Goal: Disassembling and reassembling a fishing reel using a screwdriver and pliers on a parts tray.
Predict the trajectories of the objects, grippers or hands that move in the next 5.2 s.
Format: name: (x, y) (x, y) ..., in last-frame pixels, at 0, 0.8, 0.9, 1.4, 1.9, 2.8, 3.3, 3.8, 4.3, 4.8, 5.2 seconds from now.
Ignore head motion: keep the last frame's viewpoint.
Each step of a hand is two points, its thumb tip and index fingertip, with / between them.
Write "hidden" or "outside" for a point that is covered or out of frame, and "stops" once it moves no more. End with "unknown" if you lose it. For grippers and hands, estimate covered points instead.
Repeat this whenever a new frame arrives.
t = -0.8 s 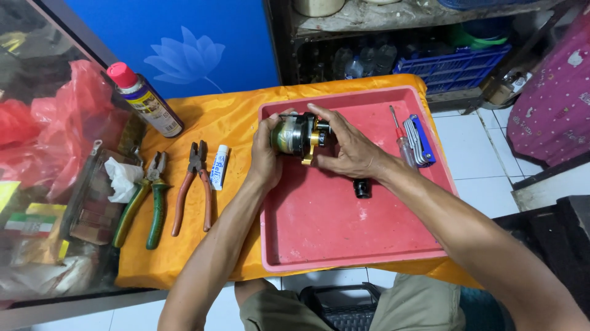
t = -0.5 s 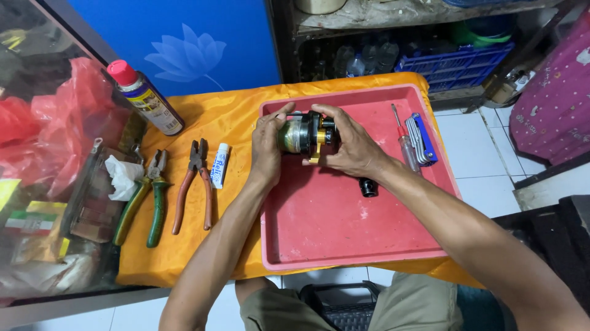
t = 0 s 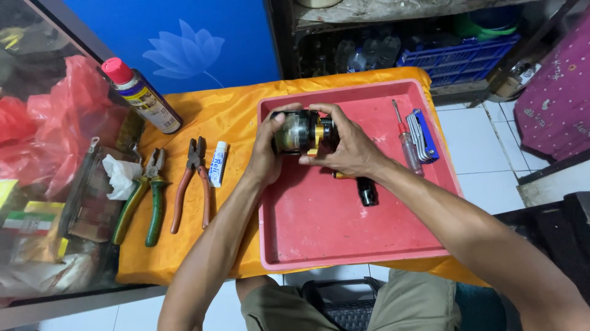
black and gold fishing reel: (301, 133) (310, 131) (311, 131) (319, 143) (319, 142) (319, 143) (321, 141) (321, 145) (320, 144) (320, 144) (307, 132)
left hand: (282, 116)/(296, 101) (296, 122)/(302, 122) (295, 125)/(303, 122) (316, 153)/(315, 120) (313, 151)/(313, 121) (311, 150)/(312, 120) (314, 153)/(311, 122) (316, 152)/(314, 121) (316, 150)/(314, 120) (316, 150)/(314, 119) (287, 136)/(298, 116)
right hand: (301, 162)/(309, 105) (308, 161)/(310, 101) (308, 160)/(309, 102) (340, 102)/(322, 98) (339, 105)/(318, 103) (335, 113)/(314, 111) (318, 169)/(314, 108) (340, 110)/(318, 106) (340, 109)/(318, 107) (340, 110)/(318, 108) (334, 111)/(316, 111)

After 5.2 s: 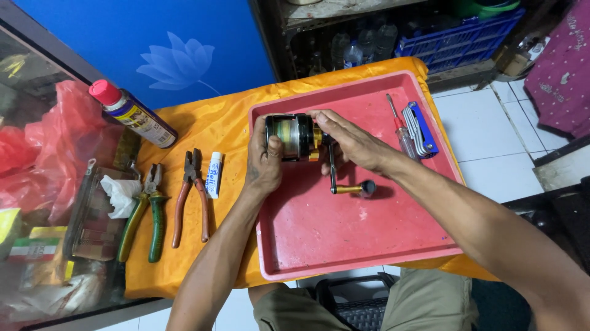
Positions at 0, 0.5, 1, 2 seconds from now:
black and gold fishing reel: (295, 138) (300, 138) (315, 148) (304, 141)
left hand: (274, 144)/(286, 121) (279, 145)/(289, 118) (314, 169)/(306, 123) (287, 151)/(292, 116)
right hand: (318, 115)/(304, 115) (318, 122)/(307, 118) (313, 167)/(304, 115) (328, 115)/(312, 114)

